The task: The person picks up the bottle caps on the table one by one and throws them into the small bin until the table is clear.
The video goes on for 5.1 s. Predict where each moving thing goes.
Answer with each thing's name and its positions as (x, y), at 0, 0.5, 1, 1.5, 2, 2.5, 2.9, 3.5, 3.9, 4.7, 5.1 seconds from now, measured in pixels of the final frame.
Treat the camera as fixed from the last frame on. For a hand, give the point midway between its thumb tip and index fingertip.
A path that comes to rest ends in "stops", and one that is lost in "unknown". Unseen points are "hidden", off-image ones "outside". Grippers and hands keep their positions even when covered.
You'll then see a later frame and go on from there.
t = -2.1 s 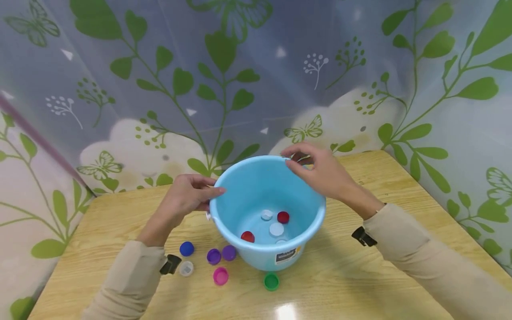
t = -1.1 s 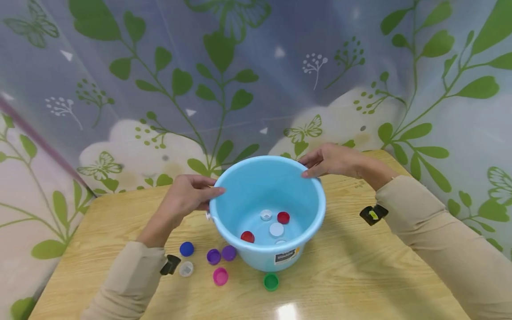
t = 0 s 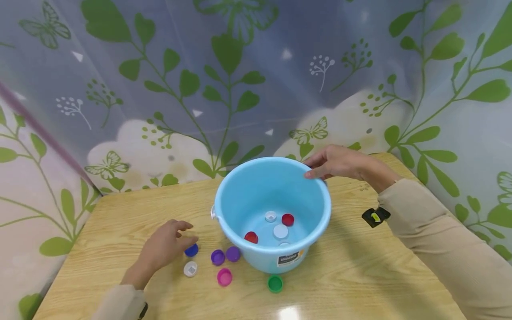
blue bottle cap: (191, 250) (190, 245) (191, 246) (188, 200) (232, 187) (250, 200) (248, 201) (260, 228) stops
left hand: (198, 229) (200, 243) (200, 242) (200, 197) (239, 186) (258, 200) (257, 200) (250, 189) (211, 185) (204, 262) (202, 266)

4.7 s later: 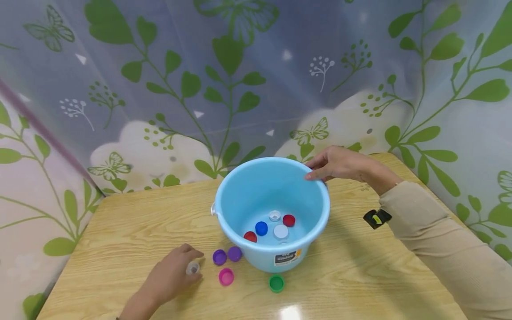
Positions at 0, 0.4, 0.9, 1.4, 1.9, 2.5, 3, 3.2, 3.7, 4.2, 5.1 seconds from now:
white bottle cap: (193, 268) (193, 269) (186, 248) (187, 194) (250, 188) (267, 202) (268, 218) (268, 224) (268, 240) stops
left hand: (206, 262) (204, 265) (198, 242) (199, 193) (258, 190) (276, 203) (277, 205) (277, 200) (239, 181) (213, 223) (228, 254)

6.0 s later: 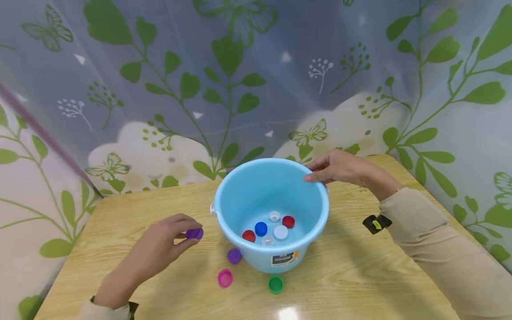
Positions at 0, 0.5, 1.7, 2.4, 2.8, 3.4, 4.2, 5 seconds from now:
purple bottle cap: (194, 234) (203, 207) (273, 225) hidden hidden hidden hidden hidden
pink bottle cap: (225, 278) (225, 278) (225, 278) (225, 278) (225, 278) (225, 278) (226, 281) (200, 250)
left hand: (204, 233) (211, 212) (279, 226) (265, 206) (221, 190) (225, 247) (234, 276) (213, 247)

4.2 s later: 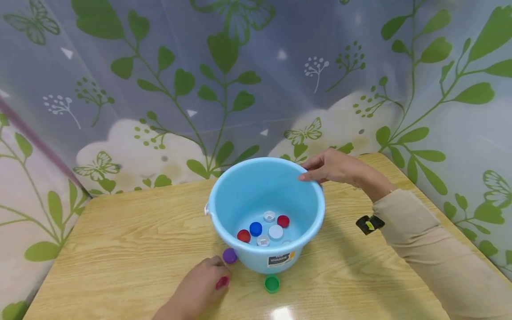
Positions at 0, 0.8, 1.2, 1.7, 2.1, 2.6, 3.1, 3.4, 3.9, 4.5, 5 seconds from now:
pink bottle cap: (222, 282) (195, 252) (186, 213) (241, 202) (260, 213) (259, 216) hidden hidden hidden hidden hidden
left hand: (229, 276) (209, 248) (201, 212) (250, 204) (268, 213) (269, 215) (267, 216) (267, 215) (268, 209) (196, 193) (235, 247)

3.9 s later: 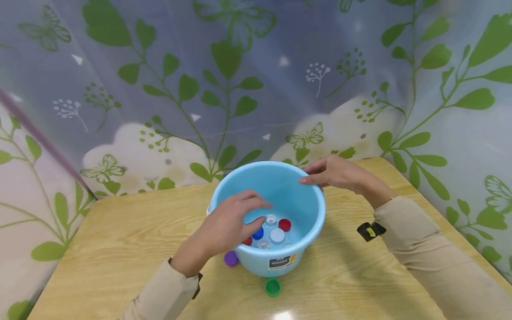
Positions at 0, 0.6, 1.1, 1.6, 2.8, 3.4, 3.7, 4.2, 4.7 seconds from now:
purple bottle cap: (231, 259) (231, 259) (231, 259) (230, 258) (185, 203) (228, 180) (263, 192) (268, 204) (251, 222)
left hand: (269, 212) (199, 195) (237, 250) (239, 250) (193, 200) (235, 181) (267, 193) (273, 206) (269, 193)

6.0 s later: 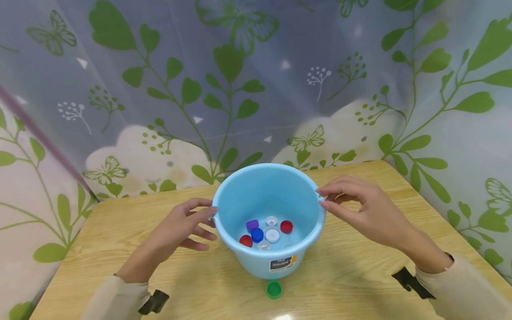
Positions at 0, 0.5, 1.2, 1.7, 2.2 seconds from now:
green bottle cap: (274, 290) (274, 290) (272, 288) (277, 287) (290, 290)
right hand: (317, 199) (299, 284) (267, 298) (270, 304) (283, 290)

